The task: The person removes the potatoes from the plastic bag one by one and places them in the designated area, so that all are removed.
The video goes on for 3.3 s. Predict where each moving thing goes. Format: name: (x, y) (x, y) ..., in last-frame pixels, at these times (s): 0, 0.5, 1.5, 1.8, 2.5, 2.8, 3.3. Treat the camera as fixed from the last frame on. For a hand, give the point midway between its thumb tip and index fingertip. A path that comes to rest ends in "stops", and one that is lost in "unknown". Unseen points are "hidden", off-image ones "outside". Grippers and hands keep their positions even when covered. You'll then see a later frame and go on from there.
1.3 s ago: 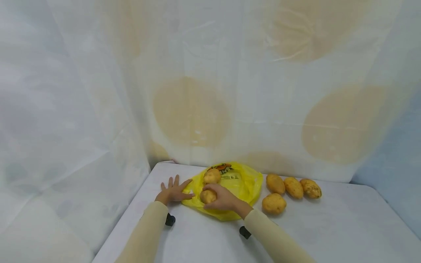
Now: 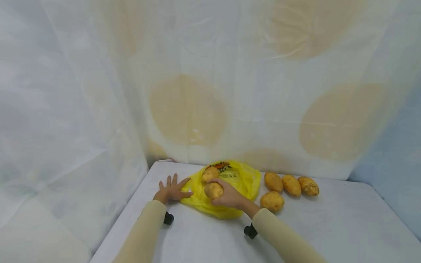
large yellow potato: (214, 191) (220, 185) (238, 182) (245, 182) (263, 182) (274, 183) (287, 185)
right hand: (210, 192) (216, 187) (234, 184) (241, 184) (257, 183) (268, 183) (280, 184)

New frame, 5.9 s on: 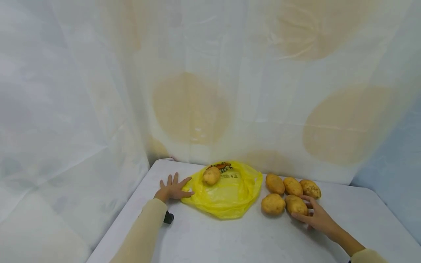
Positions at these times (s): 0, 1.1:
right hand: (298, 204) (290, 184)

